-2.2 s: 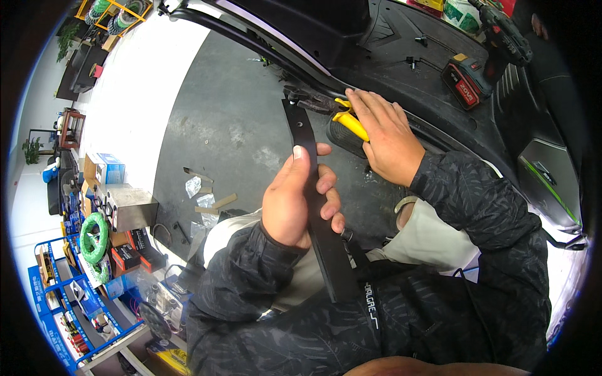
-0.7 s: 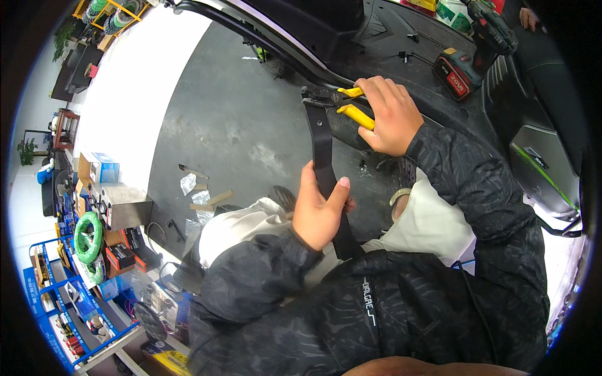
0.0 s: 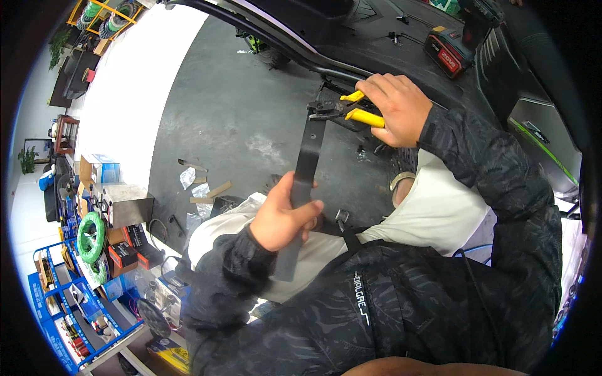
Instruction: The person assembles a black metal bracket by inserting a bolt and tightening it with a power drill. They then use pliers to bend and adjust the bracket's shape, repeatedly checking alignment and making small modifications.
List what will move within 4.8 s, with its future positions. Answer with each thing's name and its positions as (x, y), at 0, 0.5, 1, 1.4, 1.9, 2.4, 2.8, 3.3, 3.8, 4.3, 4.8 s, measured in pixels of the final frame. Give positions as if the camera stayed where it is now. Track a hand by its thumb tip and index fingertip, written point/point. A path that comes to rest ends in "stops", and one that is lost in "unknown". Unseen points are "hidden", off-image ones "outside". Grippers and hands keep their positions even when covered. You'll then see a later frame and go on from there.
black metal bracket: (301, 190) (340, 196) (389, 235) (375, 204) (382, 189) (392, 164) (404, 131) (355, 90) (340, 96) (368, 144) (397, 170)
yellow-handled pliers: (348, 109) (400, 114) (455, 189) (457, 182) (466, 187) (474, 192) (462, 173) (463, 181) (458, 182) (456, 188) (451, 189)
left hand: (322, 205)/(315, 186) (356, 215)/(355, 194) (394, 255)/(399, 245) (257, 183)/(356, 150) unknown
right hand: (378, 124)/(362, 83) (433, 138)/(428, 87) (478, 219)/(482, 175) (476, 217)/(480, 185) (470, 208)/(472, 179) (467, 204)/(468, 176) (468, 204)/(469, 173) (466, 210)/(468, 177) (467, 210)/(465, 178) (464, 213)/(458, 178) (458, 217)/(450, 183)

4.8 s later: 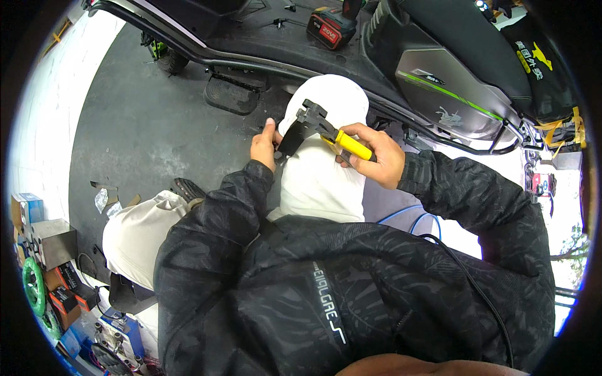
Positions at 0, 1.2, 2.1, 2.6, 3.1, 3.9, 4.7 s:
black metal bracket: (289, 143) (172, 87) (188, 84) (182, 83) (165, 72) (176, 87) (180, 89)
yellow-handled pliers: (340, 138) (190, 94) (198, 90) (209, 107) (219, 84) stops
left hand: (265, 116)/(280, 141) (167, 69)/(177, 89) (167, 68)/(191, 71) (189, 77)/(192, 78) (157, 59)/(170, 76) (198, 74)/(176, 81) (187, 69)/(185, 84)
right hand: (355, 163)/(338, 133) (202, 135)/(192, 115) (210, 117)/(207, 75) (217, 148)/(207, 78) (226, 127)/(211, 85) (236, 136)/(209, 85) (232, 126)/(212, 87)

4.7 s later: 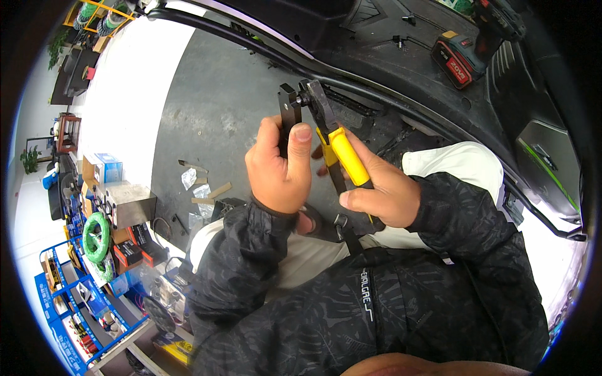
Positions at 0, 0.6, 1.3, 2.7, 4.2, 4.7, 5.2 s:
black metal bracket: (290, 141) (310, 165) (312, 171) (312, 180) (308, 206) (318, 212) (321, 209)
yellow-handled pliers: (336, 143) (326, 134) (326, 139) (346, 127) (348, 165) stops
left hand: (300, 123)/(295, 129) (290, 130)/(301, 143) (282, 142)/(305, 147) (319, 122)/(313, 142) (327, 182)/(323, 193) (331, 180)/(321, 195) (337, 175)/(325, 196)
right hand: (348, 199)/(327, 133) (347, 172)/(337, 102) (336, 166)/(336, 106) (358, 159)/(363, 111) (378, 202)/(343, 149) (372, 204)/(341, 163) (371, 201)/(348, 175)

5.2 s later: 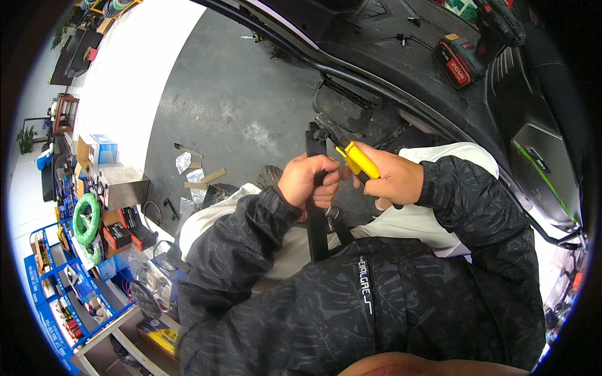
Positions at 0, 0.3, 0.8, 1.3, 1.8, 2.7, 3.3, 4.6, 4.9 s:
black metal bracket: (316, 193) (316, 193) (311, 143) (295, 168) (313, 208) (333, 201) (332, 201) (320, 200) (339, 189)
yellow-handled pliers: (349, 151) (349, 149) (335, 122) (357, 119) (345, 131) (343, 142) (344, 144) (326, 146) (364, 145)
left hand: (333, 160)/(321, 180) (339, 159)/(331, 174) (323, 134)/(319, 127) (299, 127)/(298, 125) (331, 159)/(336, 154) (343, 152)/(337, 149) (338, 153)/(335, 149) (323, 139)/(321, 158) (355, 184)/(350, 176)
right hand: (366, 187)/(345, 161) (361, 181)/(348, 164) (342, 148)/(339, 132) (353, 144)/(347, 124) (366, 152)/(355, 104) (356, 166)/(358, 126) (356, 167)/(356, 128) (344, 177)/(355, 132) (375, 180)/(387, 138)

